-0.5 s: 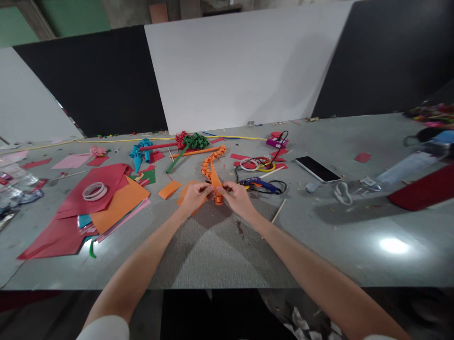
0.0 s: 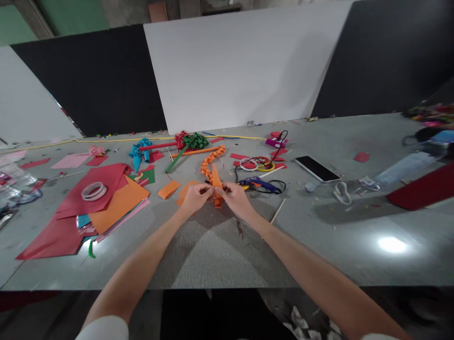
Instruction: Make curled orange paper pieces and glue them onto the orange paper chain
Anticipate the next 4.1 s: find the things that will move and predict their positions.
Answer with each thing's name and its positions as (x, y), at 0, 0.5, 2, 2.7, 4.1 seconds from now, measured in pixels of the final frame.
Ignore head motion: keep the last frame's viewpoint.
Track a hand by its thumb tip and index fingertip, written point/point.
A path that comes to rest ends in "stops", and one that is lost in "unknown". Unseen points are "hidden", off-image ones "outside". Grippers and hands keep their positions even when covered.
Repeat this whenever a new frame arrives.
orange paper strip: (216, 178) (215, 178) (211, 181) (209, 181) (201, 177)
left hand: (216, 189)/(215, 195) (215, 188)/(213, 194) (212, 183)/(209, 193) (213, 185)/(209, 193) (208, 183)/(207, 188)
right hand: (215, 187)/(219, 194) (216, 190)/(217, 194) (216, 191)/(215, 196) (216, 195)/(218, 198) (212, 200)/(206, 198)

